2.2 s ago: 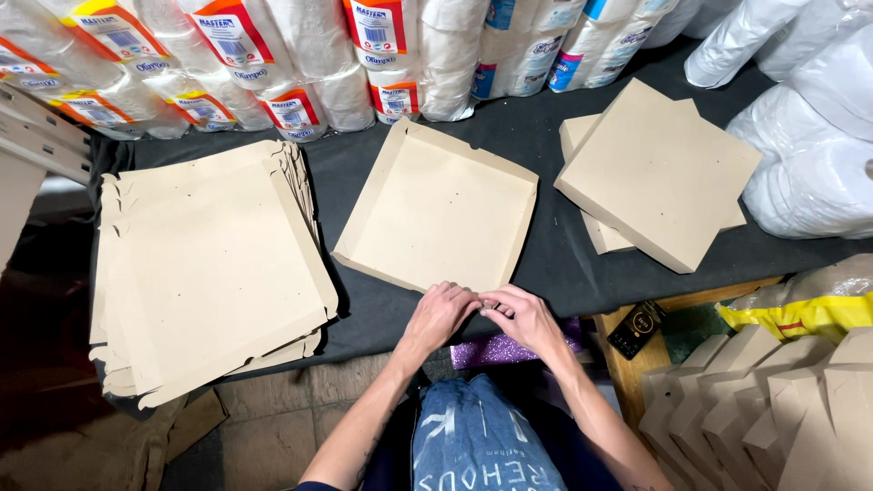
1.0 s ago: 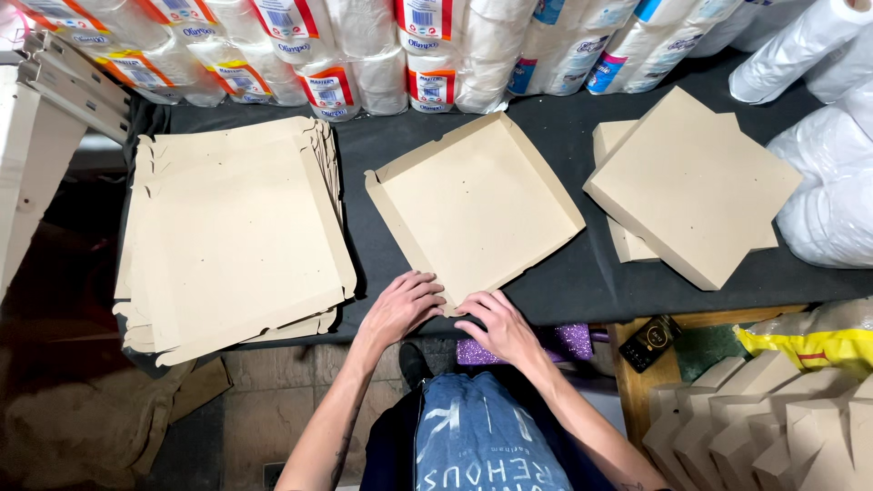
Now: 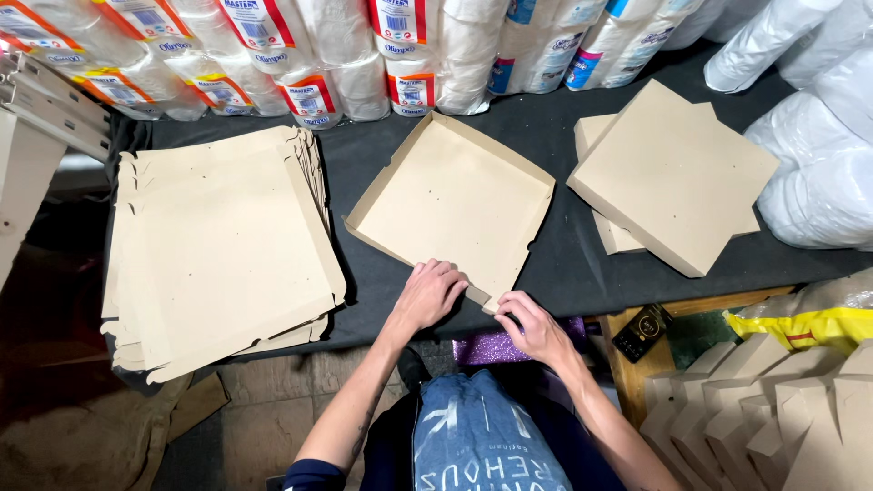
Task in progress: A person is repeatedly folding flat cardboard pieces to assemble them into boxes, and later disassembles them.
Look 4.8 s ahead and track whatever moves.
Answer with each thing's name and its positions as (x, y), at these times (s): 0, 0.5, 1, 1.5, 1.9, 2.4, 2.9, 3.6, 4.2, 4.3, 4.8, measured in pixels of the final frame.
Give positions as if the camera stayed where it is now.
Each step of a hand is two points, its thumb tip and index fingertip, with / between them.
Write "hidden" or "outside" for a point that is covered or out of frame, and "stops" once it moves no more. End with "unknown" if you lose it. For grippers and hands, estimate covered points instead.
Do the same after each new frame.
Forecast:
brown cardboard box: (452, 209) (451, 207) (450, 210) (434, 217) (432, 209) (430, 211) (463, 216) (618, 197) (715, 202) (756, 181) (730, 157)
left hand: (468, 284)/(460, 289) (472, 291)/(467, 296) (434, 297)/(436, 285) (461, 332)/(474, 309) (461, 300)/(458, 305) (462, 309)/(459, 302) (477, 308)/(481, 304) (464, 295)/(441, 255) (499, 275)/(474, 218) (496, 283)/(487, 239) (455, 306)/(454, 296)
right hand: (498, 317)/(499, 316) (491, 305)/(496, 305) (519, 292)/(513, 289) (494, 305)/(495, 268) (477, 313)/(484, 314) (469, 314)/(470, 285) (502, 314)/(512, 285) (602, 305)/(595, 282) (676, 304)/(670, 281) (699, 285)/(694, 303) (716, 213)/(726, 234)

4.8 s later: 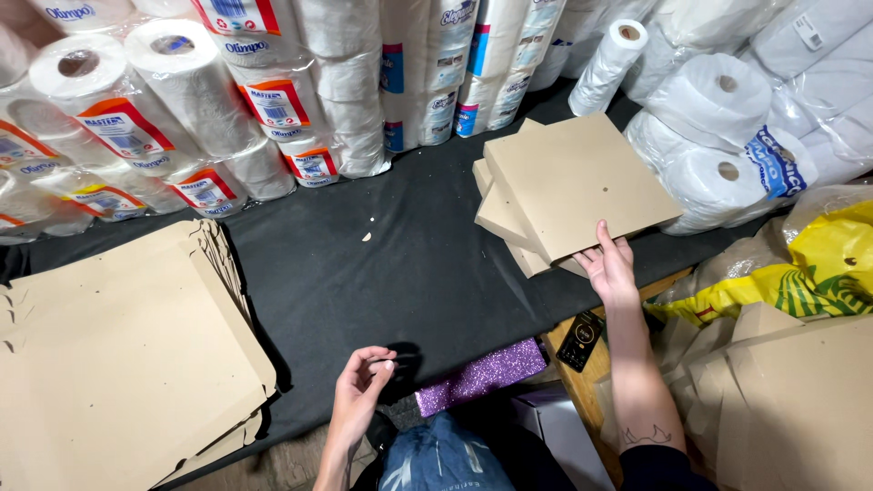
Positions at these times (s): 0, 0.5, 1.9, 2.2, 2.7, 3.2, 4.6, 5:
brown cardboard box: (120, 366) (120, 366) (120, 366) (105, 370) (99, 364) (287, 316) (356, 283) (373, 286)
left hand: (389, 364)/(387, 354) (388, 372)/(388, 362) (246, 411)/(236, 404) (228, 412)/(229, 410) (219, 396)/(219, 390) (375, 378)/(383, 372) (354, 374)/(355, 372) (397, 411)/(394, 379)
right hand: (601, 224)/(617, 237) (594, 237)/(616, 243) (423, 355)/(421, 344) (404, 369)/(399, 359) (402, 379)/(396, 366) (408, 355)/(395, 353) (453, 326)/(442, 322) (450, 370)/(443, 344)

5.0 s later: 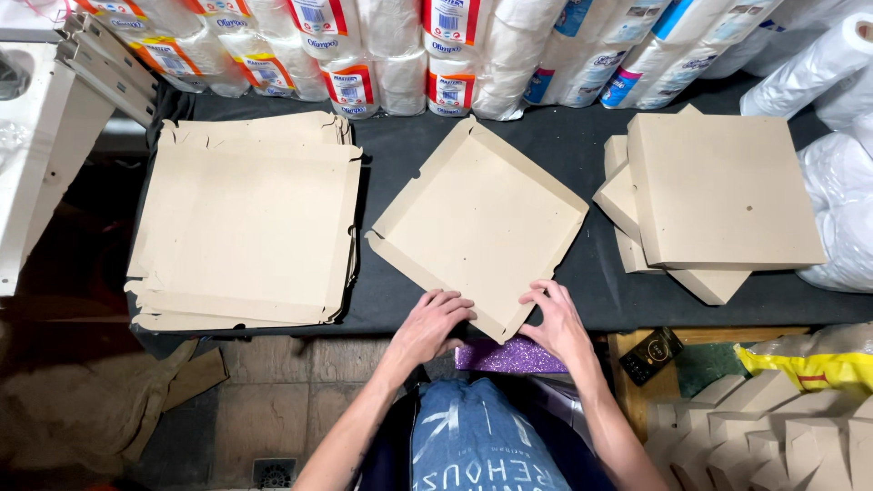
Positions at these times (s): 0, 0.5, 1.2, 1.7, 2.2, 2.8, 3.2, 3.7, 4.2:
left hand: (462, 348)/(469, 319) (493, 301)/(482, 303) (438, 303)/(444, 297) (466, 349)/(480, 317) (485, 307)/(475, 311) (493, 306)/(490, 311) (464, 305)/(467, 292) (485, 347)/(504, 305) (475, 316)/(467, 316)
right hand: (521, 332)/(523, 305) (520, 327)/(518, 324) (541, 308)/(536, 302) (532, 309)/(537, 280) (509, 342)/(510, 339) (516, 322)/(521, 321) (532, 310)/(527, 304) (513, 304)/(525, 275) (492, 334)/(502, 310)

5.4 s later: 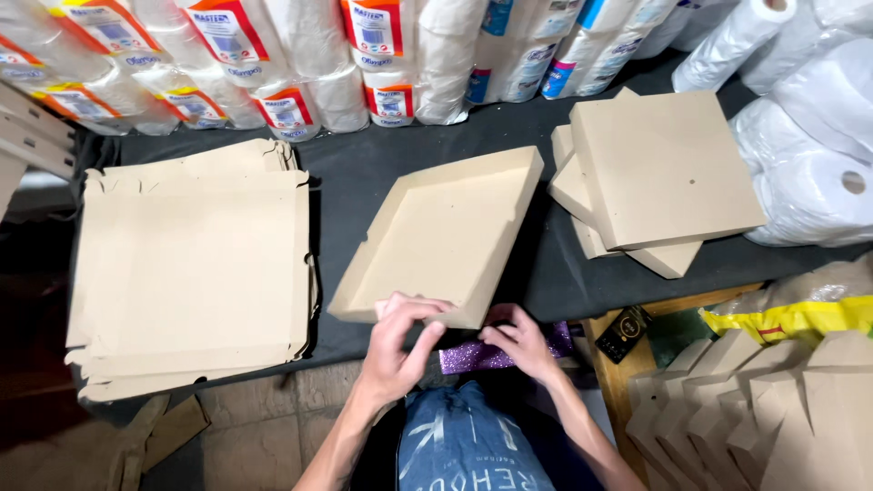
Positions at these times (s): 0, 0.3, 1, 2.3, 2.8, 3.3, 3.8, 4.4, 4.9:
brown cardboard box: (443, 239) (466, 247) (679, 187) (662, 160) stops
brown cardboard box: (194, 270) (194, 270) (194, 270) (194, 270) (173, 287) (280, 288) (393, 261) (422, 250) (425, 248)
left hand: (444, 323)/(447, 320) (363, 327)/(372, 283) (498, 356)/(500, 306) (349, 317)/(340, 300) (278, 334)/(284, 338) (412, 326)/(403, 327) (467, 332)/(466, 326) (489, 327)/(481, 329) (486, 323)/(477, 327)
right hand: (487, 331)/(490, 312) (507, 321)/(501, 287) (775, 263)/(734, 238) (537, 305)/(543, 300) (442, 346)/(443, 346) (422, 341)/(408, 312) (499, 320)/(492, 319) (511, 328)/(506, 329) (497, 320)/(499, 310)

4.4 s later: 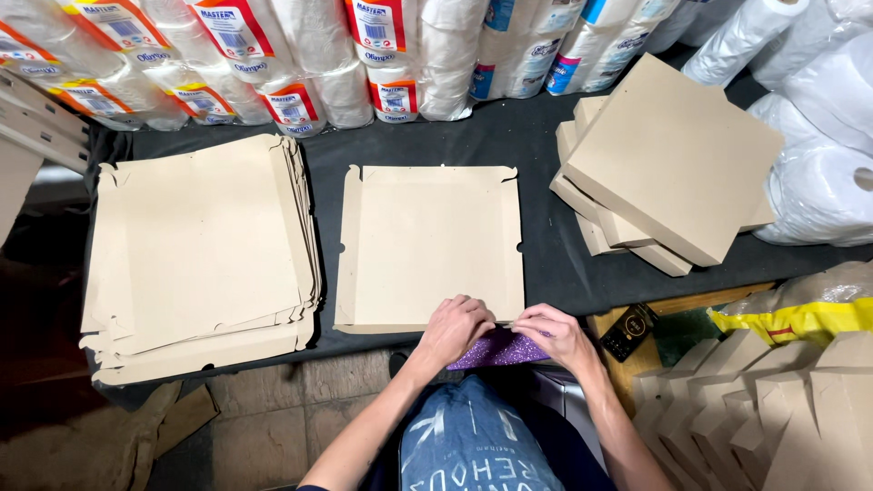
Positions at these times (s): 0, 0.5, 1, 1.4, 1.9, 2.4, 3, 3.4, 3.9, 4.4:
brown cardboard box: (430, 247) (431, 246) (438, 235) (443, 236) (447, 225) (445, 222) (436, 240) (449, 233) (452, 230) (451, 224)
left hand: (496, 324)/(489, 327) (493, 321)/(484, 324) (424, 342)/(433, 331) (462, 339)/(457, 335) (470, 321)/(461, 324) (469, 321)/(460, 322) (426, 332)/(443, 318) (441, 366)/(457, 315) (457, 325)/(452, 319) (467, 313)/(460, 316)
right hand: (519, 326)/(514, 327) (504, 318)/(507, 308) (465, 331)/(458, 321) (491, 341)/(488, 330) (483, 336)/(490, 337) (478, 330)/(485, 333) (517, 305)/(499, 295) (499, 320)/(507, 287) (488, 342)/(487, 339) (485, 329)/(484, 324)

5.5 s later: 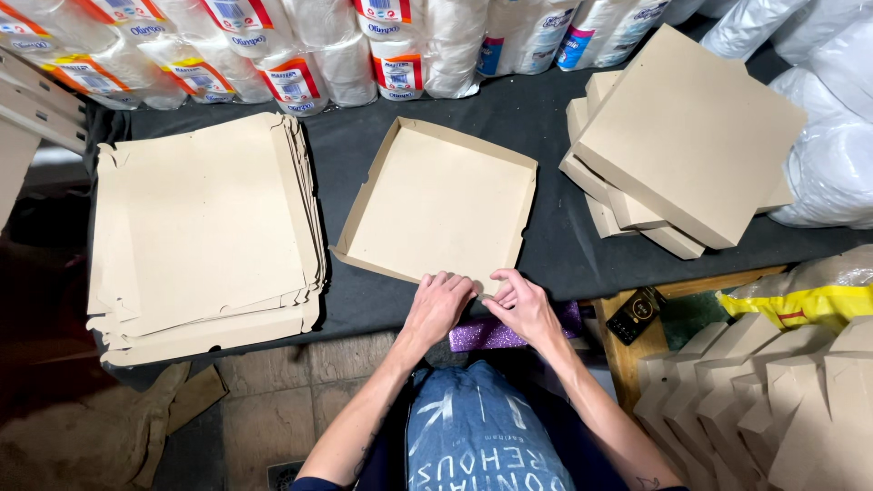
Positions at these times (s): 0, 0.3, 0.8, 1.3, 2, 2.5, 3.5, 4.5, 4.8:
brown cardboard box: (439, 206) (438, 209) (441, 208) (438, 210) (445, 205) (444, 199) (440, 223) (721, 168) (755, 125)
left hand: (477, 295)/(470, 297) (477, 294)/(471, 297) (481, 295)/(476, 298) (445, 301)/(444, 292) (452, 318)/(456, 309) (464, 291)/(450, 295) (430, 296)/(435, 294) (502, 335)/(518, 295) (479, 322)/(491, 309)
right hand: (488, 303)/(492, 279) (498, 309)/(494, 297) (495, 307)/(497, 299) (499, 306)/(491, 298) (482, 313)/(489, 292) (472, 309)/(477, 307) (520, 307)/(522, 290) (827, 246)/(801, 212) (832, 185)/(828, 224)

